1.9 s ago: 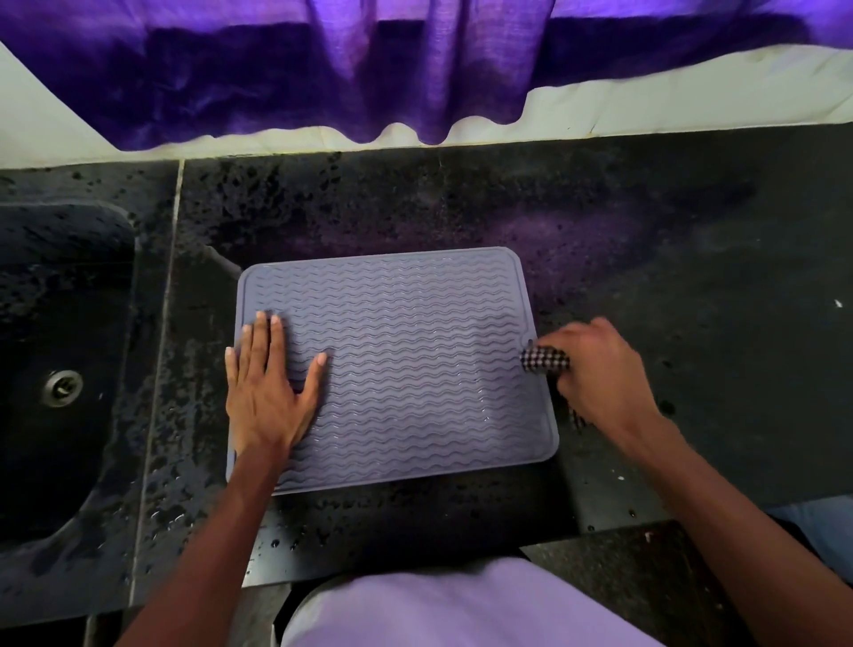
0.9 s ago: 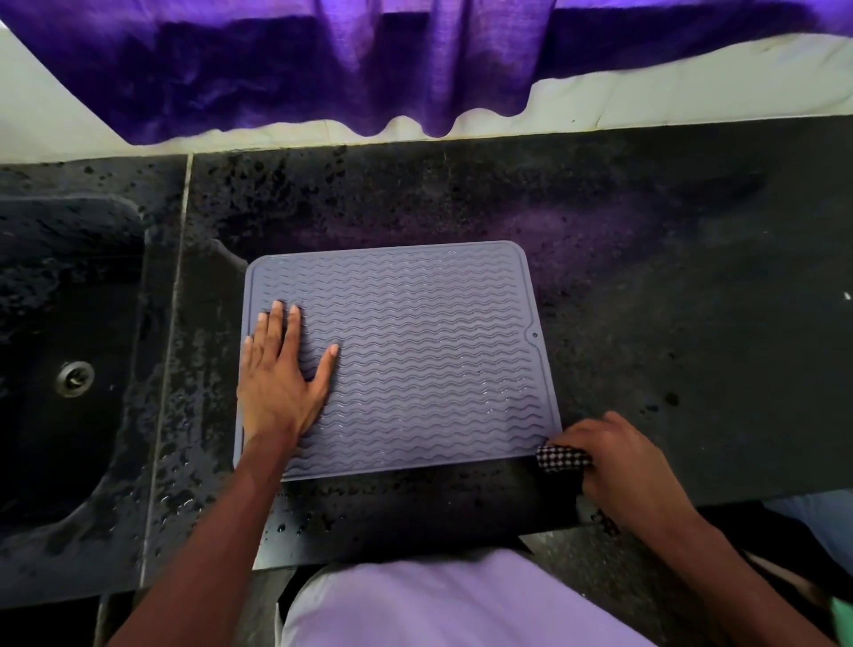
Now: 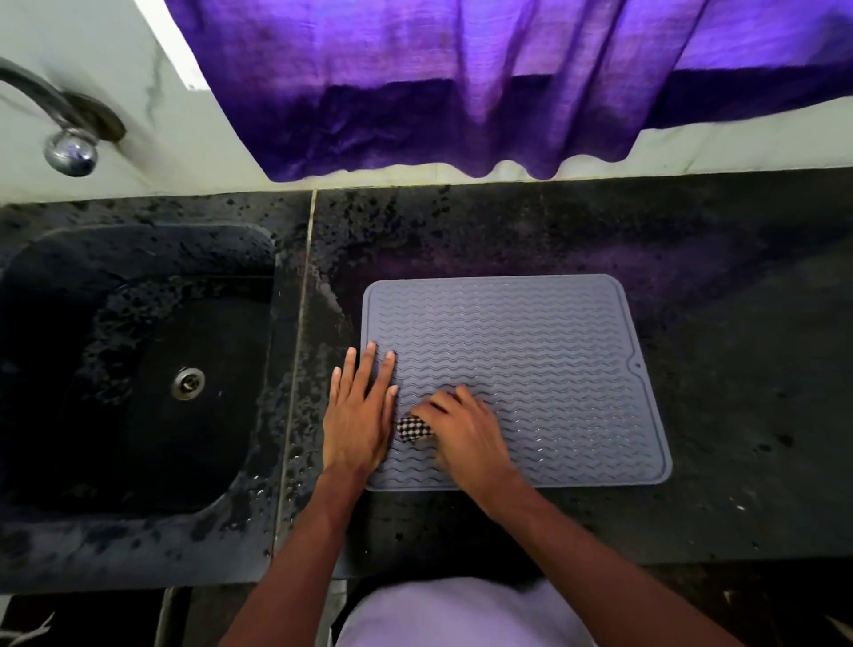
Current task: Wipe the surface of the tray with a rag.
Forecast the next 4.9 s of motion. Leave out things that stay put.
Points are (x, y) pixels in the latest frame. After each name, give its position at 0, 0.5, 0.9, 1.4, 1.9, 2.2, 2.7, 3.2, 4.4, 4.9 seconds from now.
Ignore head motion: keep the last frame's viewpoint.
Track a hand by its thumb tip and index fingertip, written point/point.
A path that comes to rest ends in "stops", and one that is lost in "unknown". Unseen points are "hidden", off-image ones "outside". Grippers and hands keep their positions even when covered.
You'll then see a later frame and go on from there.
black-and-white checkered rag: (414, 428) (544, 425) (420, 425) (485, 431) (546, 414) (426, 427) (587, 418) (479, 422) (579, 412) (644, 395)
left hand: (390, 387)/(384, 355) (389, 387)/(385, 355) (408, 362)/(407, 337) (412, 367)/(406, 334) (415, 356)/(408, 344) (416, 349)/(411, 328) (416, 350)/(410, 329) (417, 350)/(409, 328) (422, 351)/(406, 319) (424, 351)/(405, 317)
right hand: (434, 460)/(413, 422) (572, 456)/(543, 415) (444, 447)/(416, 414) (509, 457)/(483, 425) (571, 440)/(541, 404) (432, 440)/(428, 425) (615, 444)/(582, 407) (500, 439)/(476, 408) (597, 432)/(577, 404) (654, 408)/(645, 386)

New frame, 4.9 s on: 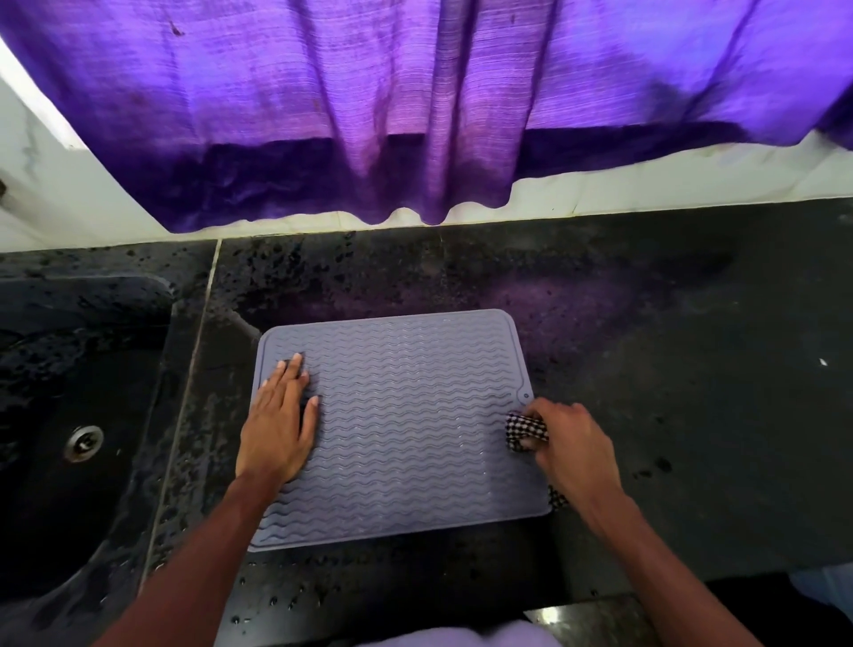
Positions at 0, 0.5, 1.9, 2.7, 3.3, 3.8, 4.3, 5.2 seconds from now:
black-and-white checkered rag: (525, 430) (476, 445) (525, 405) (446, 428) (429, 433) (314, 452) (365, 460) (307, 483)
left hand: (312, 398)/(298, 362) (316, 399)/(304, 364) (329, 403)/(306, 361) (328, 402)/(306, 363) (323, 401)/(306, 361) (323, 394)/(324, 362) (318, 395)/(324, 359) (323, 391)/(327, 358)
right hand: (535, 442)/(525, 420) (495, 471)/(475, 437) (547, 421)/(526, 398) (441, 446)/(438, 423) (436, 442)/(428, 425) (322, 464)/(317, 443) (377, 475)/(364, 448) (326, 504)/(308, 477)

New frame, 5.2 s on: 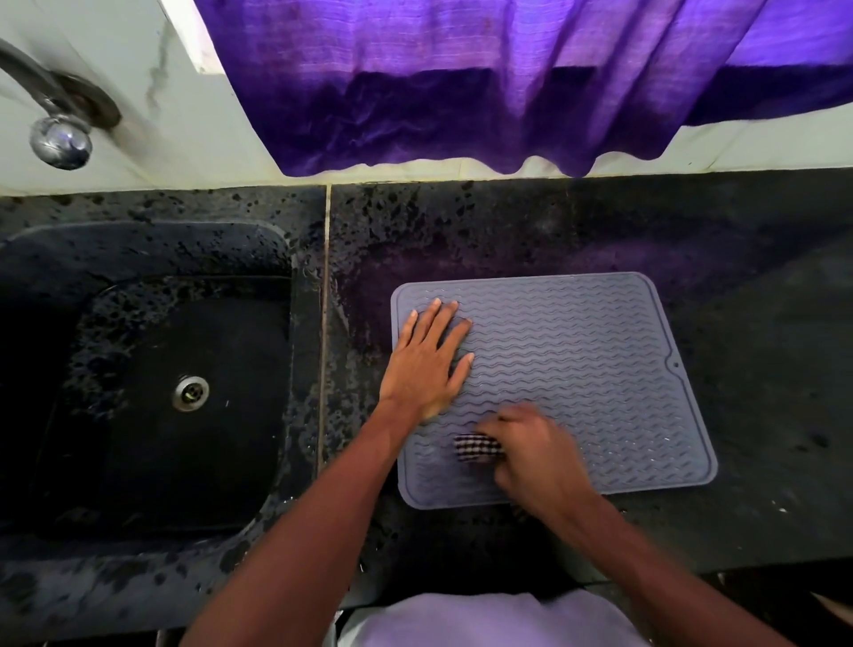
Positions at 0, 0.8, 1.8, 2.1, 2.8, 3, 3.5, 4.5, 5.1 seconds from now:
black-and-white checkered rag: (477, 447) (604, 439) (680, 420) (551, 440) (693, 412) (646, 417) (642, 427) (595, 428) (697, 413)
left hand: (469, 353)/(463, 319) (469, 352)/(462, 322) (485, 350)/(470, 307) stops
right hand: (501, 469)/(476, 441) (627, 464)/(594, 427) (697, 448)/(675, 407) (583, 458)/(554, 426) (721, 441)/(698, 405) (672, 445)/(647, 403) (669, 446)/(636, 411) (618, 457)/(595, 417) (726, 440)/(705, 405)

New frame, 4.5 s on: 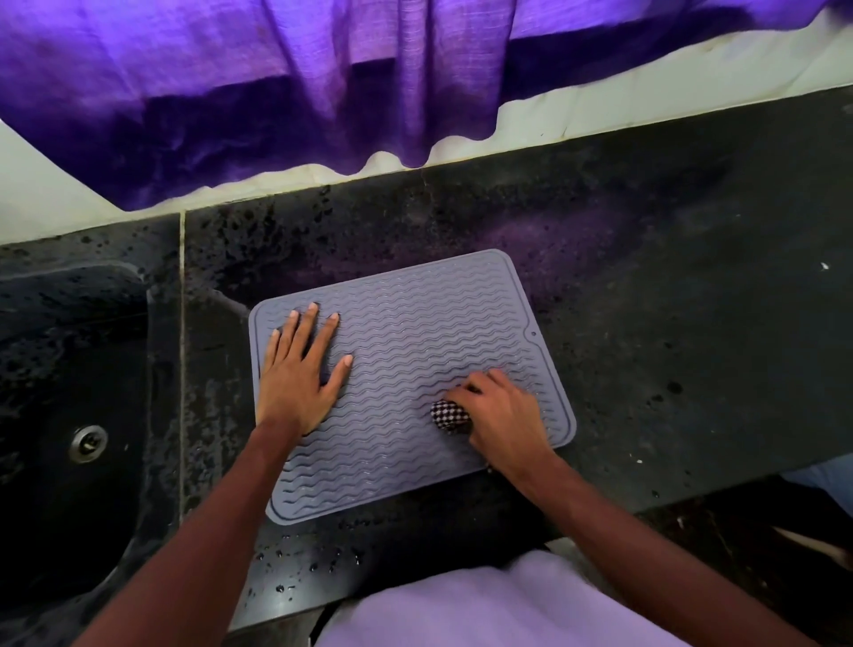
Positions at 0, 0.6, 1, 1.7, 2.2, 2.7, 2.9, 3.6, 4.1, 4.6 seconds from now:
black-and-white checkered rag: (450, 415) (549, 382) (457, 419) (401, 453) (341, 484) (291, 511) (316, 511) (371, 487) (463, 467) (469, 443)
left hand: (344, 356)/(328, 315) (345, 355)/(330, 314) (345, 356)/(329, 315) (336, 363)/(329, 328) (330, 375)/(325, 331) stops
right hand: (475, 439)/(449, 404) (575, 404)/(554, 373) (491, 422)/(461, 402) (433, 463)/(394, 436) (364, 481)/(334, 471) (325, 522)/(294, 500) (345, 526)/(312, 502) (398, 508)/(370, 478) (488, 487)/(450, 451) (487, 451)/(461, 427)

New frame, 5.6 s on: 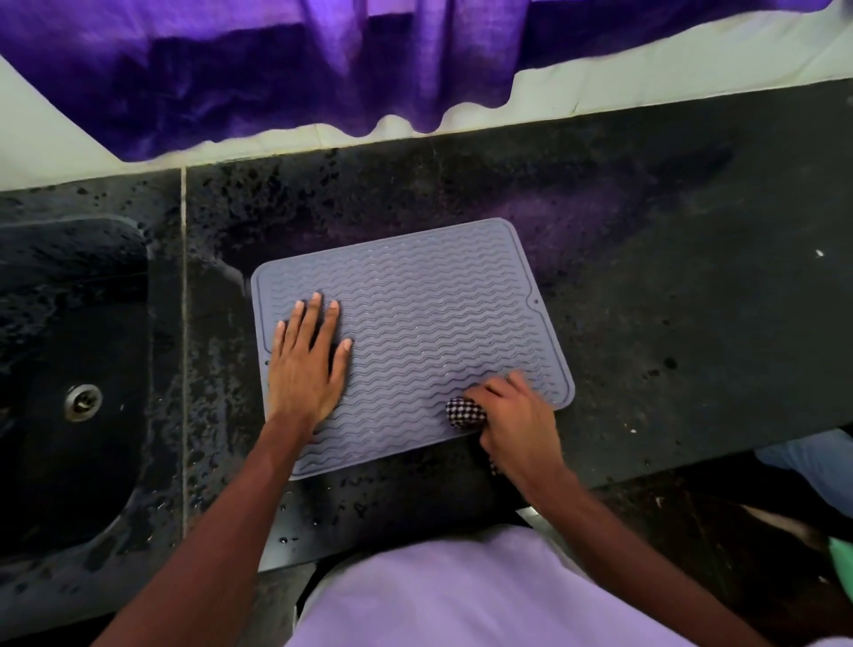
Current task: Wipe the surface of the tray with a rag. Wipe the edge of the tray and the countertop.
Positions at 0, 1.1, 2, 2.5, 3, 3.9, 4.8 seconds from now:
black-and-white checkered rag: (465, 412) (489, 239) (518, 239) (515, 255) (529, 259) (561, 386) (538, 431)
left hand: (343, 341)/(327, 304) (457, 259)/(451, 226) (465, 248)/(472, 212) (470, 247)/(487, 206) (477, 259)/(507, 212) (483, 258)/(510, 220) (484, 252)/(512, 217)
right hand: (493, 430)/(465, 400) (506, 245)/(495, 226) (529, 243)/(517, 233) (531, 262)/(515, 243) (539, 263)/(525, 254) (595, 406)/(558, 373) (564, 453)/(531, 425)

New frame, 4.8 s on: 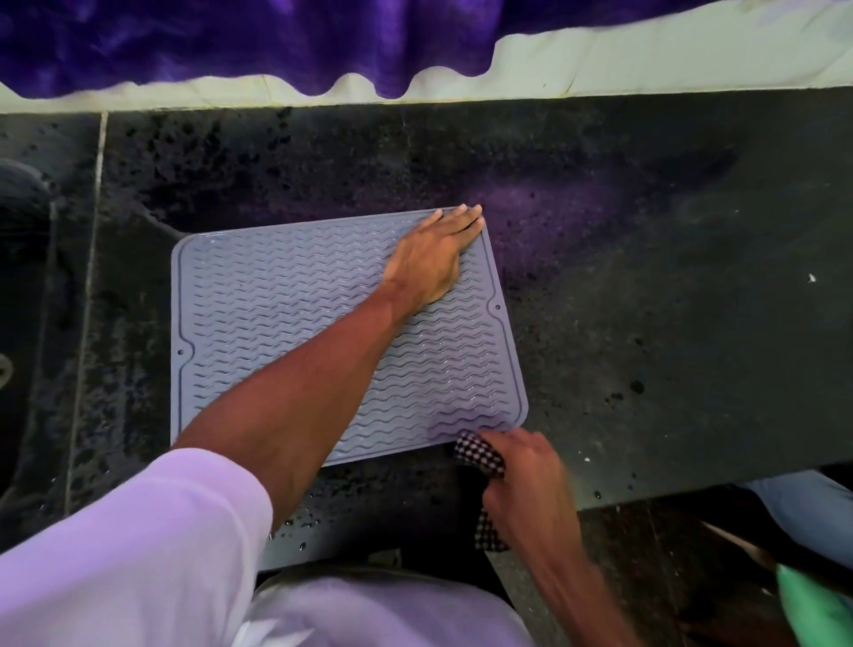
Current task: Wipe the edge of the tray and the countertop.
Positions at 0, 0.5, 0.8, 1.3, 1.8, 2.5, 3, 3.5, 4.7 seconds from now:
black-and-white checkered rag: (480, 458) (415, 451) (294, 367) (178, 262) (166, 307) (182, 351) (179, 479) (170, 398) (341, 473)
left hand: (447, 247)/(482, 210) (313, 256)/(340, 236) (173, 252)/(173, 240) (187, 238)/(173, 183) (196, 236)/(197, 147) (201, 237)/(213, 156) (185, 210)/(215, 152) (187, 216)/(212, 159) (269, 342)/(256, 296)
right hand: (504, 486)/(473, 450) (393, 433)/(389, 418) (277, 349)/(273, 344) (202, 265)/(174, 240) (193, 308)/(172, 287) (202, 368)/(174, 347) (212, 501)/(183, 473) (191, 402)/(163, 393) (347, 464)/(339, 453)

